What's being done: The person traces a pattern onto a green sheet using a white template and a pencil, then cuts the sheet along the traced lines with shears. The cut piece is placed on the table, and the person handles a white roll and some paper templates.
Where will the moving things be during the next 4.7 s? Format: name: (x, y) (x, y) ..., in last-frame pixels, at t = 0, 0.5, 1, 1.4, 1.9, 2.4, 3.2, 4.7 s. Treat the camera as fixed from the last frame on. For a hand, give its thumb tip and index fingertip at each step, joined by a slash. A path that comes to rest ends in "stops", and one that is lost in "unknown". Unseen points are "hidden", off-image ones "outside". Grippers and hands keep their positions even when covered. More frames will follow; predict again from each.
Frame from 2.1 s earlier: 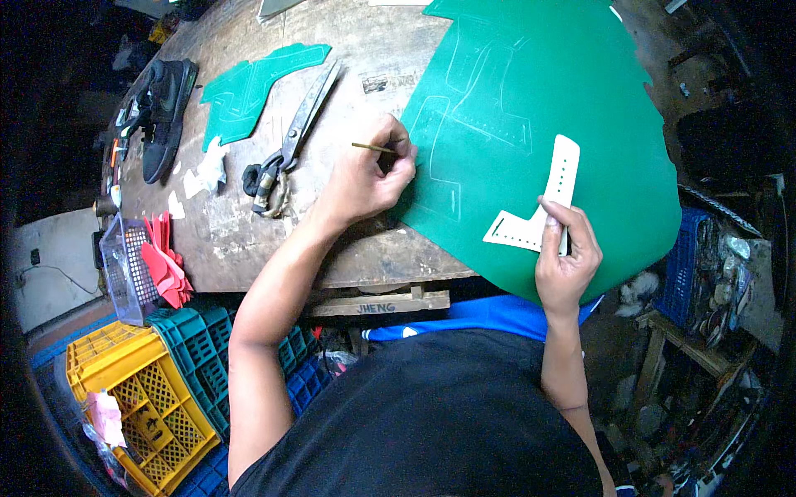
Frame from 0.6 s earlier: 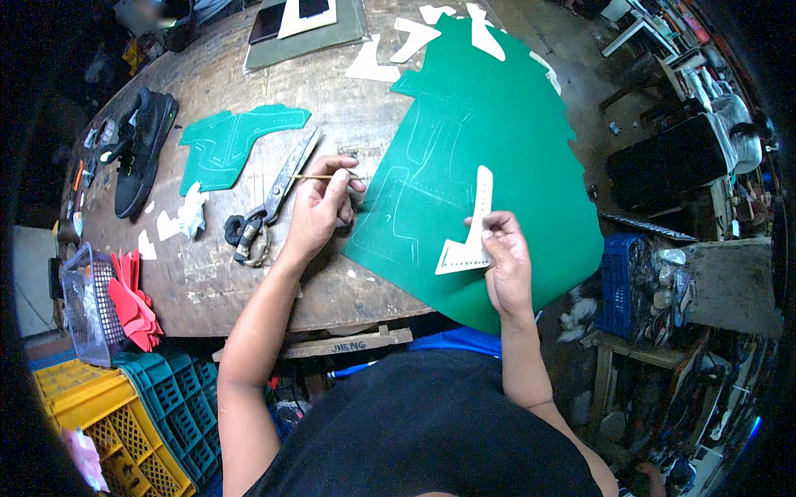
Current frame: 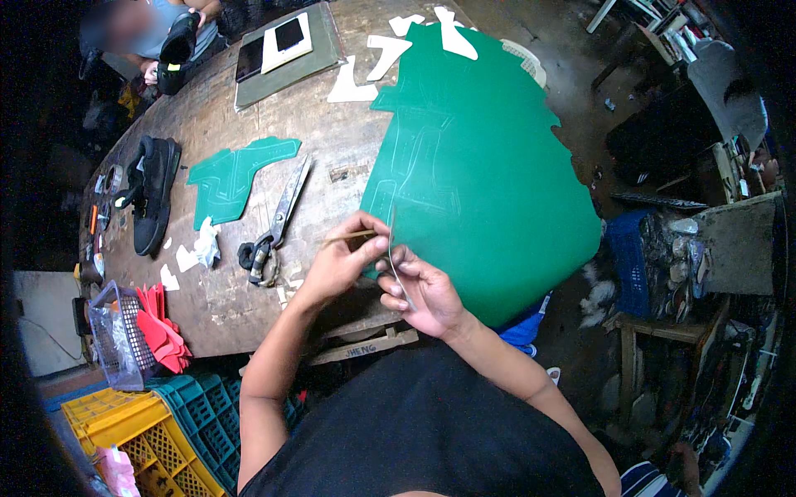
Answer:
white L-shaped perforated template: (396, 267) (361, 239) (376, 243) (418, 178) (427, 182) (422, 184) (419, 263) (429, 233)
thin yellow-brown pencil: (352, 235) (323, 194) (355, 205) (399, 140) (415, 154) (390, 130) (368, 122) (370, 118)
left hand: (384, 244)/(386, 234) (368, 210)/(357, 194) (382, 208)/(378, 196) (425, 155)/(417, 141) (428, 161)/(418, 150) (407, 125)/(401, 123) (398, 118)/(395, 121) (396, 116)/(395, 120)
right hand: (408, 261)/(399, 258) (432, 261)/(417, 243) (449, 263)/(442, 252) (444, 229)/(445, 203) (435, 236)/(442, 206) (442, 236)/(447, 210) (438, 291)/(435, 269) (430, 276)/(437, 239)

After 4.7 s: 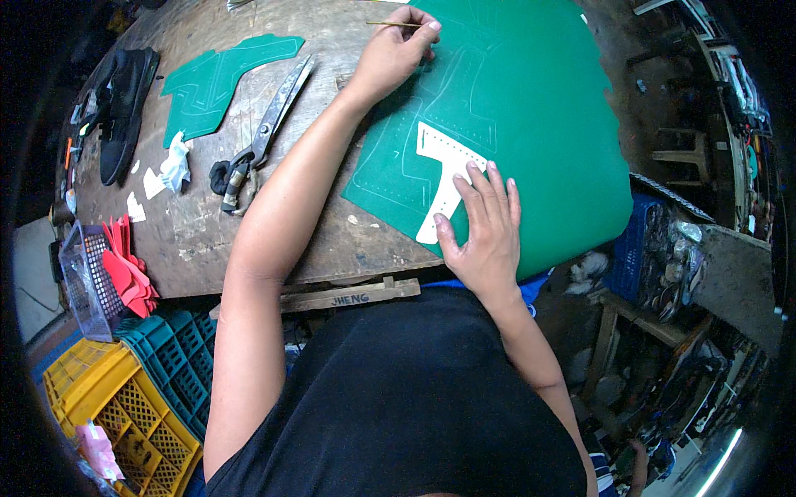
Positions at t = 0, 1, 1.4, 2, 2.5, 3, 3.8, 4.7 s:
white L-shaped perforated template: (450, 168) (450, 172) (448, 170) (431, 217) (445, 183) (447, 169) (445, 161) (442, 179)
thin yellow-brown pencil: (396, 24) (304, 95) (414, 107) (459, 135) (447, 132) (401, 112) (393, 112) (389, 123)
left hand: (430, 27)/(427, 32) (358, 90)/(373, 87) (447, 131)/(438, 122) (471, 157)/(475, 147) (458, 149)/(462, 141) (413, 127)/(418, 122) (410, 127)/(411, 119) (405, 132)/(405, 126)
right hand: (442, 219)/(459, 178) (443, 221)/(459, 175) (437, 219)/(453, 174) (432, 222)/(442, 191) (434, 219)/(444, 176) (434, 223)/(445, 176) (439, 210)/(429, 154) (443, 204)/(430, 143)

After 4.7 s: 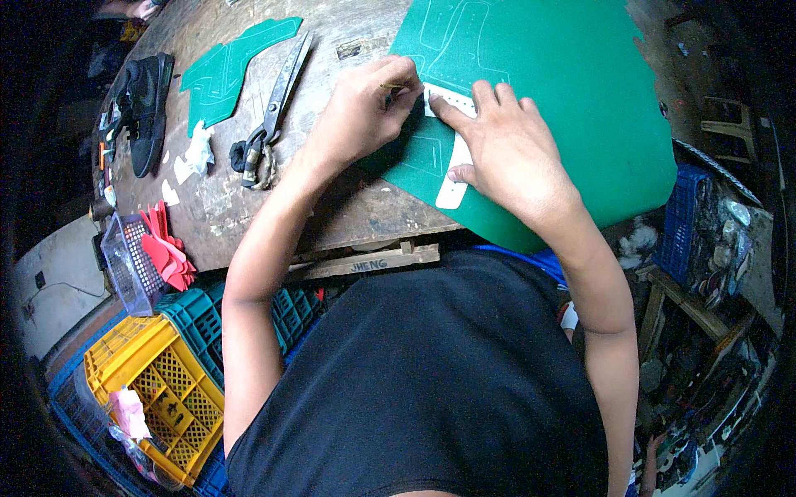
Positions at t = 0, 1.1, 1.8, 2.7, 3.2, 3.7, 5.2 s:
white L-shaped perforated template: (459, 139) (463, 140) (464, 137) (466, 136) (464, 137) (455, 146) (468, 126)
thin yellow-brown pencil: (394, 86) (413, 116) (392, 107) (395, 77) (393, 111) (419, 67) (410, 164)
left hand: (413, 93)/(411, 87) (442, 124)/(439, 117) (419, 119)/(419, 112) (419, 84)/(414, 77) (417, 121)/(414, 113) (459, 87)/(443, 82) (443, 164)/(428, 162)
right hand: (463, 166)/(442, 103) (459, 164)/(437, 91) (463, 165)/(440, 98) (470, 168)/(438, 91) (464, 164)/(436, 93) (460, 161)/(462, 126) (460, 175)/(502, 91)

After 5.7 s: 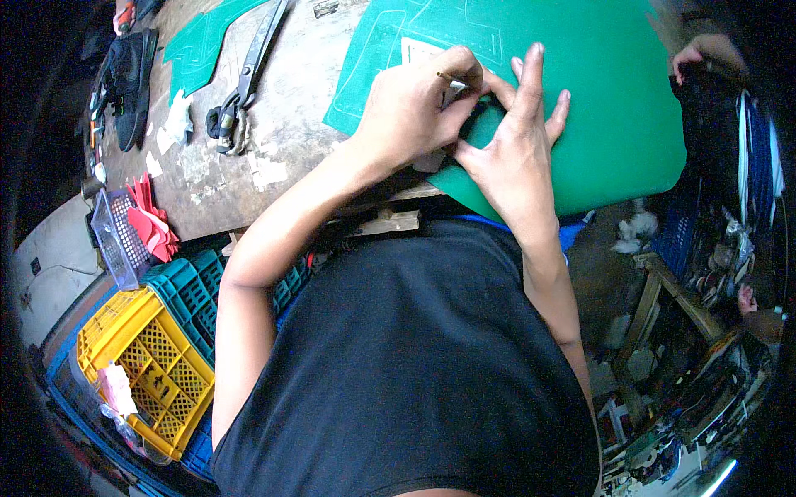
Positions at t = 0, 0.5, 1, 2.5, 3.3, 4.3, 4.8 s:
white L-shaped perforated template: (429, 56) (453, 86) (448, 83) (447, 90) stops
thin yellow-brown pencil: (454, 81) (412, 147) (401, 177) (381, 179) (389, 141) (368, 179) (395, 112)
left hand: (477, 95)/(473, 81) (438, 146)/(433, 138) (435, 163)/(426, 161) (412, 172)/(404, 174) (412, 139)/(407, 139) (404, 165)/(395, 168) (437, 120)/(427, 116)
right hand: (454, 133)/(543, 46) (443, 134)/(523, 42) (462, 118)/(455, 91) (448, 149)/(456, 91) (444, 150)/(455, 91) (445, 151)/(452, 90) (450, 146)/(454, 87)

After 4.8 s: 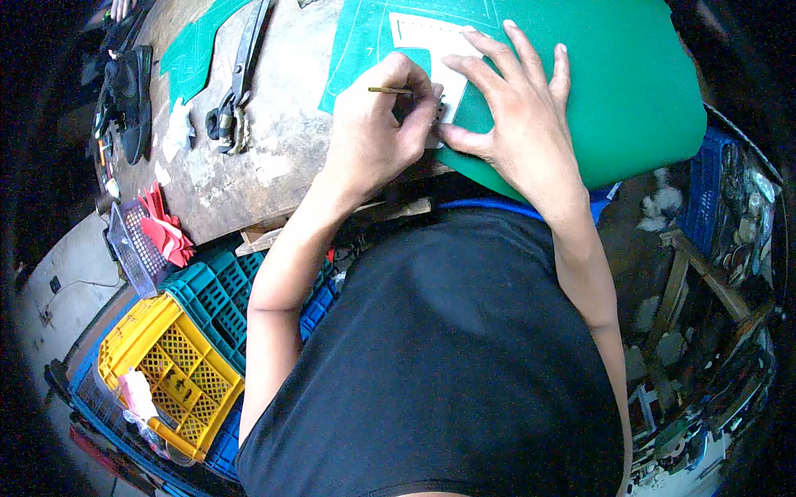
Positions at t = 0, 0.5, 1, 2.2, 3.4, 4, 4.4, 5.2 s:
thin yellow-brown pencil: (392, 91) (400, 100) (401, 104) (392, 110) (358, 16) (357, 11) (376, 13) (382, 7)
left hand: (438, 95)/(426, 91) (437, 104)/(427, 100) (439, 108)/(430, 107) (426, 119)/(418, 112) (398, 16)/(385, 14) (404, 14)/(389, 13) (416, 19)/(405, 13) (425, 17)/(412, 13)
right hand: (457, 122)/(453, 59) (460, 123)/(450, 61) (460, 124)/(452, 60) (451, 130)/(453, 61) (447, 144)/(448, 66) stops

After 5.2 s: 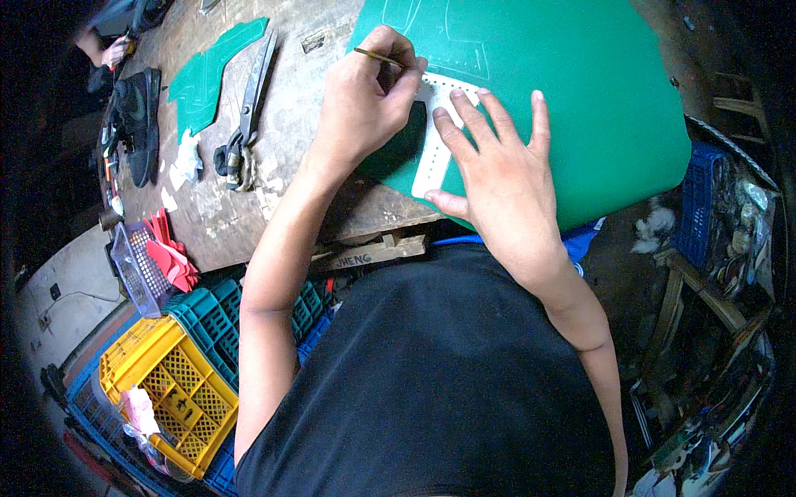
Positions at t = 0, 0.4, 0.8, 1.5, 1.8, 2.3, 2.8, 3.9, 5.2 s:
white L-shaped perforated template: (435, 114) (435, 120) (435, 118) (435, 127) (434, 132) (436, 135) (436, 147) (443, 111) (587, 116)
thin yellow-brown pencil: (381, 57) (400, 57) (402, 58) (417, 64) (422, 65) (433, 66) (453, 65) (363, 84) (332, 37)
left hand: (421, 67)/(409, 63) (435, 72)/(421, 67) (438, 72)/(424, 65) (448, 80)/(438, 72) (455, 83)/(444, 72) (464, 83)/(451, 74) (473, 90)/(467, 76) (397, 87)/(389, 84) (331, 27)/(314, 22)
right hand: (436, 188)/(442, 116) (435, 190)/(443, 116) (435, 187)/(444, 118) (433, 188)/(446, 128) (433, 189)/(447, 131) (432, 187)/(451, 138) (436, 189)/(451, 136) (446, 193)/(448, 116) (558, 166)/(593, 123)

